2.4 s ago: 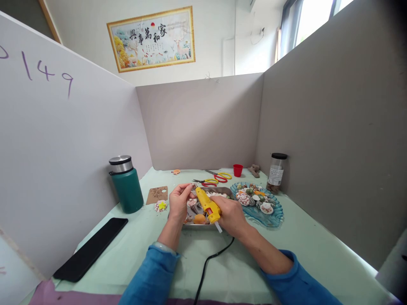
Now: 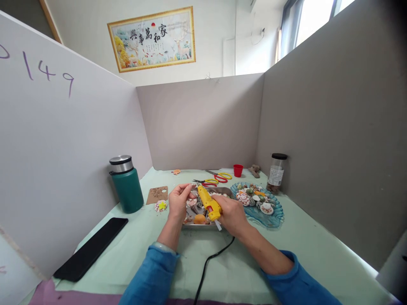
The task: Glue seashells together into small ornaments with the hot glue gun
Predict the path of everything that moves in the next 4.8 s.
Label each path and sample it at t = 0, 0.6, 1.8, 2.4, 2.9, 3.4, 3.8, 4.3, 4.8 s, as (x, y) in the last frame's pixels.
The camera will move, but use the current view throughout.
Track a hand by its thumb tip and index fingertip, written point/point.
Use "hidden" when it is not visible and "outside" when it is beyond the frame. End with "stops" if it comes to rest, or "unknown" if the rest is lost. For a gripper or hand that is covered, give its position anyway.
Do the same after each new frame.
yellow hot glue gun: (209, 203) (208, 204) (215, 202) (208, 218) stops
small gray patterned seashell: (194, 186) (194, 186) (190, 185) (192, 186) (195, 187) (197, 187) (200, 187) (202, 190) (203, 190)
left hand: (192, 186)/(191, 186) (192, 186)/(191, 186) (189, 184)/(187, 185) (190, 185)/(189, 185) (194, 186)/(193, 187) (196, 187)/(195, 187) (198, 189)/(198, 189) (199, 193)/(201, 190) (200, 193)/(203, 191)
right hand: (215, 206)/(210, 199) (213, 208)/(209, 201) (220, 207)/(219, 203) (213, 207)/(215, 212) (211, 193)/(212, 196) (213, 186)/(210, 187) (210, 187)/(210, 186) (206, 194)/(206, 189) (205, 195)/(204, 190)

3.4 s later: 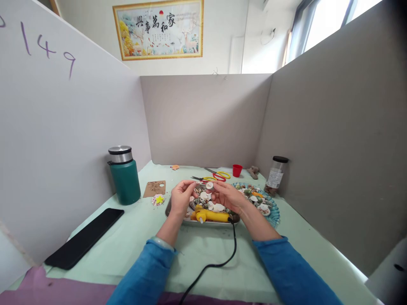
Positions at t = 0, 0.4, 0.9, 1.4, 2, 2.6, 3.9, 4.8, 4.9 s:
left hand: (196, 183)/(195, 184) (197, 186)/(198, 186) (199, 189)/(201, 187) (200, 190)/(203, 188) (197, 185)/(195, 179) (204, 190)/(202, 184) (203, 188)/(202, 186) stops
right hand: (214, 184)/(210, 184) (210, 185)/(210, 184) (206, 191)/(206, 186) (205, 192)/(204, 187) (211, 182)/(210, 182) (210, 187)/(205, 182) (208, 189)/(204, 185) stops

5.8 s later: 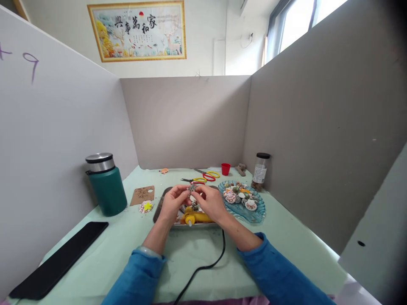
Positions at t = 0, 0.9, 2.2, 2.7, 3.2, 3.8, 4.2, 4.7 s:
yellow hot glue gun: (195, 218) (195, 218) (195, 218) (194, 216) (220, 182) stops
left hand: (190, 192)/(190, 189) (190, 192)/(189, 188) (189, 191)/(188, 188) (183, 186)/(183, 188) (185, 198)/(185, 201) (184, 199)/(183, 201) (174, 211)/(177, 213) unknown
right hand: (194, 193)/(195, 196) (228, 191)/(228, 196) (228, 195)/(230, 200) (201, 217)/(202, 216) (214, 186)/(211, 187) (213, 189)/(210, 189) stops

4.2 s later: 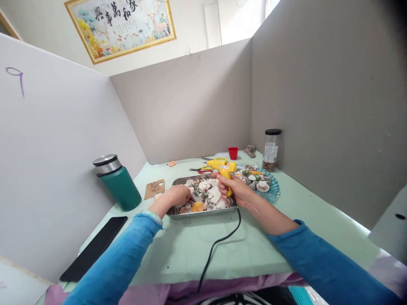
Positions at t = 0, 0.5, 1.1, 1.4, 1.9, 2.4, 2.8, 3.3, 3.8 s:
yellow hot glue gun: (223, 169) (222, 169) (222, 169) (221, 171) (220, 171) (220, 170) (221, 169) (220, 170) (210, 172)
small pale seashell: hidden hidden hidden hidden hidden hidden hidden (183, 186) (199, 185)
right hand: (218, 177)/(215, 177) (217, 178)/(214, 178) (216, 180)/(215, 180) (215, 180)/(213, 179) (215, 180)/(212, 179) (215, 180)/(213, 179) (216, 180)/(212, 179) (215, 181)/(212, 180) (203, 186)/(203, 178)

